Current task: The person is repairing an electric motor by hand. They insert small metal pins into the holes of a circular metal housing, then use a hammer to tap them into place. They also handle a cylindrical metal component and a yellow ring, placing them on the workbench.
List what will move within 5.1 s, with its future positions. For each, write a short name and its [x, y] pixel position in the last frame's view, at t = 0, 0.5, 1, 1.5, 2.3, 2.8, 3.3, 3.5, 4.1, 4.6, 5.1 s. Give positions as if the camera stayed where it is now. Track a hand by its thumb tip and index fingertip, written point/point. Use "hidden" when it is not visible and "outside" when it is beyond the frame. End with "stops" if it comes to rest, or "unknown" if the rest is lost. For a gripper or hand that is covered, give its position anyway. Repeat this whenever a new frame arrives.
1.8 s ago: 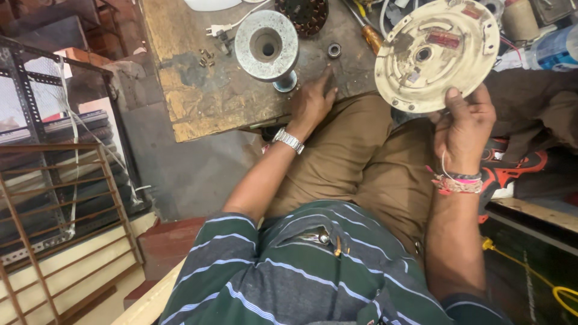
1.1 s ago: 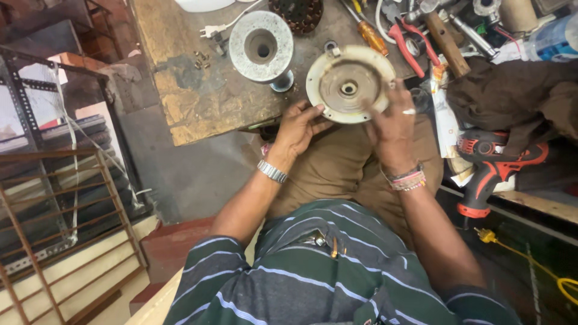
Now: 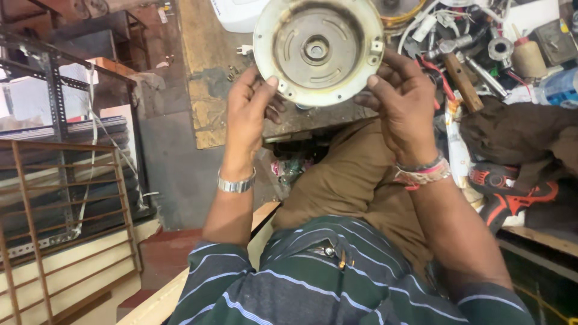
large cream metal motor housing: [318, 43] [310, 39] [309, 38] [309, 32] stops
small round metal cover with three tabs: [400, 8] [400, 8] [400, 8] [400, 8] [400, 8] outside outside [398, 73] [374, 103] [367, 102] [368, 104]
yellow ring: [399, 5] [399, 5] [399, 5] [399, 5] [399, 5] outside outside [399, 71] [371, 103] stops
left hand: [275, 79]/[276, 63] [257, 64]/[239, 44] [256, 58]/[244, 39] [228, 64]/[218, 55] [283, 95]/[258, 80] [288, 96]/[263, 80] [278, 99]/[260, 82] [278, 97]/[259, 80] [371, 139]/[371, 117] [381, 141]/[379, 125] [380, 144]/[377, 126]
right hand: [373, 79]/[379, 49] [374, 75]/[380, 51] [363, 94]/[369, 60] [391, 104]/[395, 82] [383, 24]/[387, 2] [400, 18]/[403, 4] [424, 50]/[420, 30] [409, 119]/[406, 90] [385, 137]/[399, 119] [399, 112]/[390, 116] [400, 117]/[391, 121]

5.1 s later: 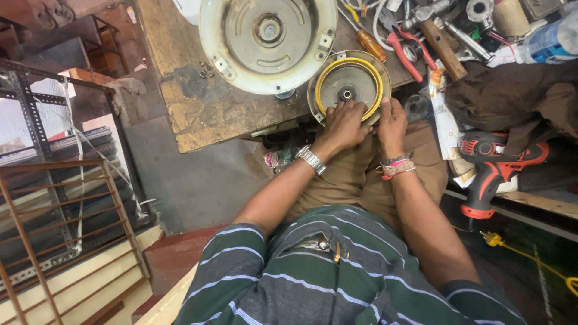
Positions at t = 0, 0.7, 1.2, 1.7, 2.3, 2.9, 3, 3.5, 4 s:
yellow ring: [349, 89] [347, 87] [347, 85] [346, 90] [344, 88] [212, 101] [214, 106] stops
wooden-handled hammer: [440, 44] [432, 27] [420, 102] [414, 134] [423, 137] [422, 136] [427, 129] [477, 71] [483, 79]
left hand: [369, 129]/[363, 110] [374, 123]/[365, 107] [375, 122]/[367, 105] [375, 121]/[366, 107] [350, 114]/[341, 97] [235, 121]/[227, 113] [237, 126]/[232, 117] [282, 122]/[280, 109] [315, 117]/[323, 106]
right hand: [386, 98]/[378, 102] [444, 45]/[449, 33] [417, 114]/[426, 107] [406, 140]/[419, 129] [415, 145]/[423, 141] [414, 146]/[417, 145] [420, 140]/[427, 135] [473, 93]/[484, 79] [433, 106]/[441, 93]

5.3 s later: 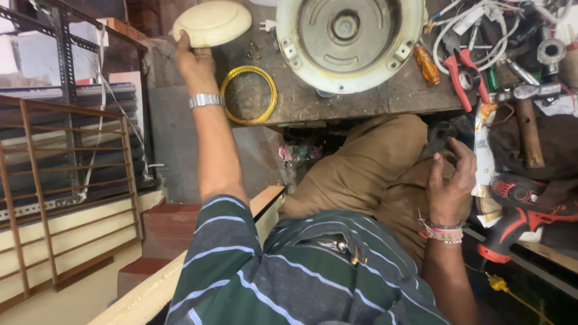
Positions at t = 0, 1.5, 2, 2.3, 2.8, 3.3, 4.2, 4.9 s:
small round metal cover with three tabs: [212, 23] [397, 108] [398, 85] [401, 82] [388, 87] stops
left hand: [178, 26]/[182, 18] [369, 138]/[389, 134] [357, 112]/[371, 104] [355, 109]/[358, 88] [332, 90]/[326, 81] [320, 87]/[314, 71] unknown
right hand: [438, 155]/[453, 140] [432, 135]/[440, 121] [419, 140]/[430, 124] [423, 146]/[432, 134] [427, 152]/[442, 137] [431, 151]/[444, 138] [344, 194]/[348, 193] [356, 128]/[358, 129]

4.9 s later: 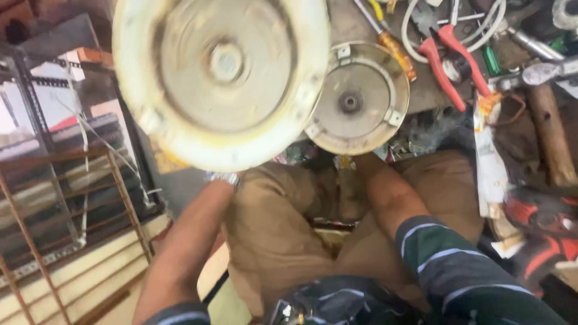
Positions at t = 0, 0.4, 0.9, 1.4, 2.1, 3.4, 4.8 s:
metal bearing puller with cross handles: hidden hidden hidden hidden hidden [377, 91] [379, 72]
left hand: [266, 142]/[263, 135] [260, 139]/[256, 131] [248, 139]/[244, 130] [244, 130]/[240, 119] [247, 99]/[234, 84] [358, 73]/[367, 62] [383, 94]/[386, 78]
right hand: [338, 133]/[342, 133] [335, 118]/[338, 118] [323, 112]/[326, 113] [314, 111]/[317, 110] [308, 146]/[311, 142] [388, 119]/[405, 92] [408, 71]/[418, 55]

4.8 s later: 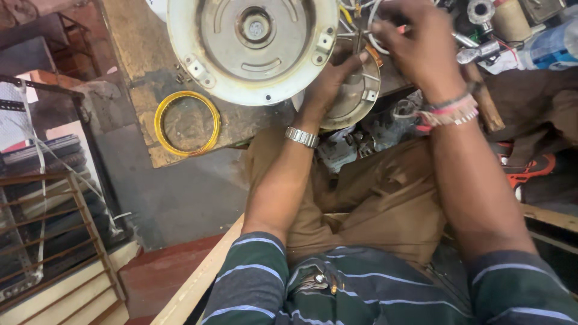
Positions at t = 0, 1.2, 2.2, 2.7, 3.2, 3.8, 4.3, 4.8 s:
metal bearing puller with cross handles: [359, 38] [361, 57] [361, 56] [359, 53] [358, 54] [355, 56] [348, 49] [347, 48]
small steel ball bearing: hidden hidden hidden hidden hidden [365, 63] [382, 63] [388, 63]
left hand: [363, 58]/[364, 47] [334, 45]/[341, 34] [329, 43]/[341, 33] [328, 44]/[339, 32] [330, 40]/[344, 31] [327, 38]/[342, 25] [310, 46]/[322, 34] [318, 45]/[326, 31]
right hand: [384, 31]/[390, 16] [372, 69]/[390, 45] [375, 63]/[362, 75] [370, 60]/[368, 60] [371, 58]/[363, 60] [356, 71]/[372, 53] [384, 71]/[382, 49] [397, 67]/[386, 60]

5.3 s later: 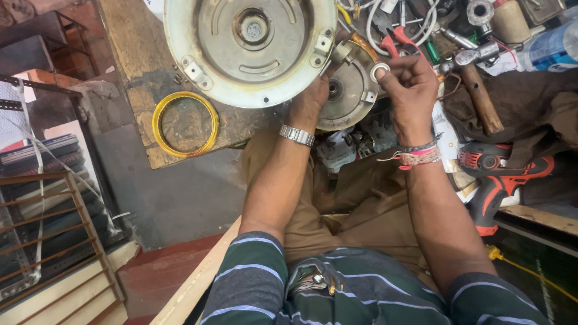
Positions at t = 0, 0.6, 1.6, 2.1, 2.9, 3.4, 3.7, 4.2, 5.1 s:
small round metal cover with three tabs: [340, 90] [340, 90] [340, 90] [350, 82] [354, 83] [350, 89] [350, 89] [354, 81] [353, 82]
metal bearing puller with cross handles: [341, 51] [342, 53] [345, 32] [347, 34] [356, 59] [367, 64] [371, 60] [349, 67] [352, 73]
left hand: [316, 48]/[323, 35] [319, 48]/[325, 34] [348, 47]/[339, 33] [350, 52]/[346, 40] [358, 53]/[363, 51] [348, 49]/[360, 48] [351, 49]/[365, 47] [352, 55]/[351, 49] [357, 80]/[351, 64]
right hand: [380, 72]/[391, 63] [381, 73]/[395, 59] [447, 40]/[452, 29] [370, 94]/[385, 82] [390, 73]/[405, 59] [371, 75]/[380, 63] [380, 72]/[382, 68] [408, 69]/[384, 93] [376, 70]/[377, 56]

